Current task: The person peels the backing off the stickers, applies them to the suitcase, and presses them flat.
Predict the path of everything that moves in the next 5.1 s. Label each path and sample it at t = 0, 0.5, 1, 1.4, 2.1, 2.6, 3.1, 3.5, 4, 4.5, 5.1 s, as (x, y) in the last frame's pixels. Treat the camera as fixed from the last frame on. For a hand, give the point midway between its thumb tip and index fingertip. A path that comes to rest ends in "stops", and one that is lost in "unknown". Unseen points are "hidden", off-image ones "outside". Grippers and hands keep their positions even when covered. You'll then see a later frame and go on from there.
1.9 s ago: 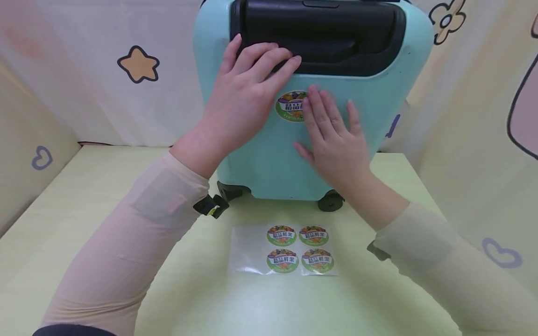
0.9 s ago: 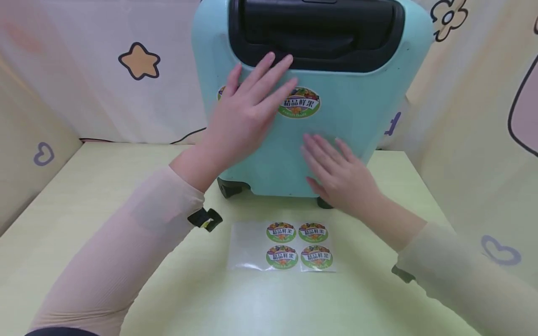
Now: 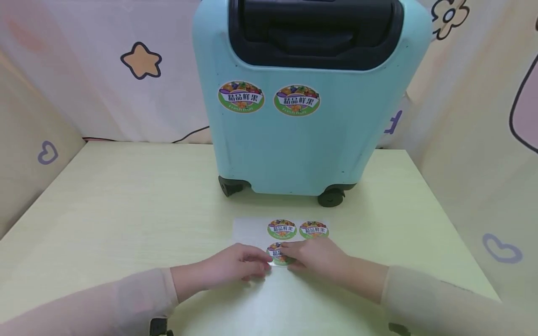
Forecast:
glossy white sticker backing sheet: (282, 243) (281, 242) (277, 229) (273, 229) (280, 234) (289, 244) stops
oval fruit sticker: (282, 253) (282, 253) (282, 238) (285, 237) (288, 226) (299, 222) (288, 206) (295, 195) (314, 168) (351, 123) (349, 111)
oval fruit sticker: (282, 229) (282, 229) (281, 217) (277, 221) (275, 215) (289, 232) stops
oval fruit sticker: (314, 230) (314, 230) (309, 224) (306, 222) (316, 230) (322, 236) stops
left hand: (272, 257) (278, 265) (277, 240) (279, 240) (270, 245) (275, 257) (286, 210) (287, 198) (298, 171) (308, 115) (327, 89)
right hand: (286, 253) (286, 252) (284, 241) (279, 240) (298, 219) (306, 215) (288, 214) (310, 192) (334, 167) (366, 130) (364, 118)

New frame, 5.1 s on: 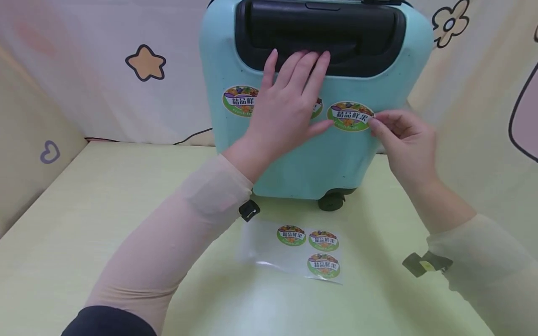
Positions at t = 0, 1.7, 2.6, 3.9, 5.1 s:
right hand: (366, 124) (367, 119) (349, 142) (345, 134) (353, 124)

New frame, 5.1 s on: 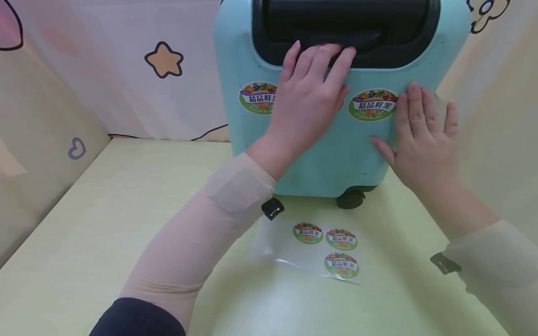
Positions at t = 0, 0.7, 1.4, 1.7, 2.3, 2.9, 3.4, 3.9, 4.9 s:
oval fruit sticker: (308, 233) (308, 233) (308, 233) (308, 233) (308, 233) (309, 228) (313, 226) (318, 223) (333, 210)
oval fruit sticker: (341, 239) (341, 239) (341, 239) (341, 239) hidden hidden hidden hidden (327, 226)
left hand: (347, 72) (348, 71) (331, 153) (311, 202) (292, 227) (300, 227) (306, 229) (309, 230) (281, 224)
right hand: (374, 121) (366, 129) (363, 163) (336, 198) (323, 240) (311, 233) (310, 231) (311, 232) (348, 209)

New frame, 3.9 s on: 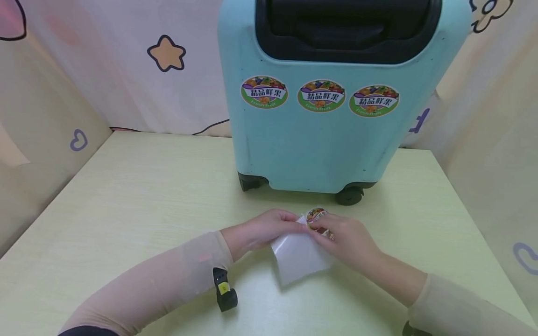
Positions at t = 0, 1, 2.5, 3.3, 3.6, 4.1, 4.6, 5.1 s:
oval fruit sticker: (317, 218) (332, 205) (302, 185) (263, 134) (262, 132) stops
left hand: (308, 225) (281, 219) (288, 185) (236, 119) (241, 115) stops
right hand: (310, 227) (347, 206) (316, 183) (283, 137) (280, 135) (281, 134) (269, 138) (272, 141)

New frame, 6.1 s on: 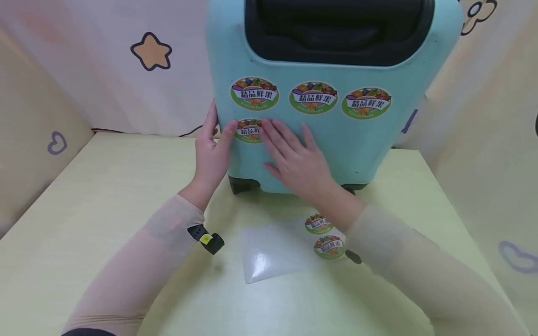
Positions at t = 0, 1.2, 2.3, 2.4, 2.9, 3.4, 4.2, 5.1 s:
glossy white sticker backing sheet: (292, 245) (292, 245) (292, 245) (292, 245) (292, 245) (292, 245) (289, 257) (288, 254)
left hand: (234, 110) (244, 109) (247, 112) (245, 111) (243, 121) (246, 148) (304, 219) (302, 218)

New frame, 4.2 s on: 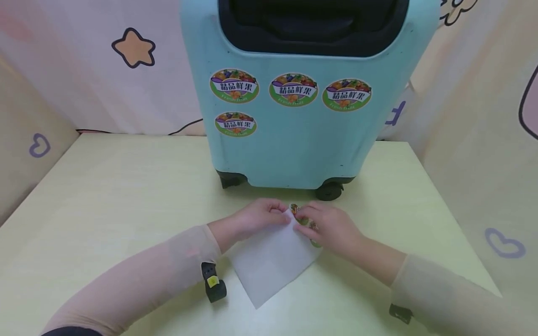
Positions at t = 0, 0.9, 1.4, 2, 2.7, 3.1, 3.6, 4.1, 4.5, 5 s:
glossy white sticker backing sheet: (276, 254) (273, 251) (268, 238) (263, 244) stops
oval fruit sticker: (300, 215) (301, 214) (308, 213) (310, 197) (293, 172) (289, 166) (286, 159) (288, 142) (287, 131) (287, 129)
left hand: (292, 215) (290, 214) (278, 210) (284, 201) (284, 174) (278, 166) (271, 159) (252, 144) (232, 117) (240, 110)
right hand: (297, 221) (298, 221) (318, 209) (324, 197) (308, 167) (305, 164) (305, 162) (307, 144) (306, 134) (305, 133)

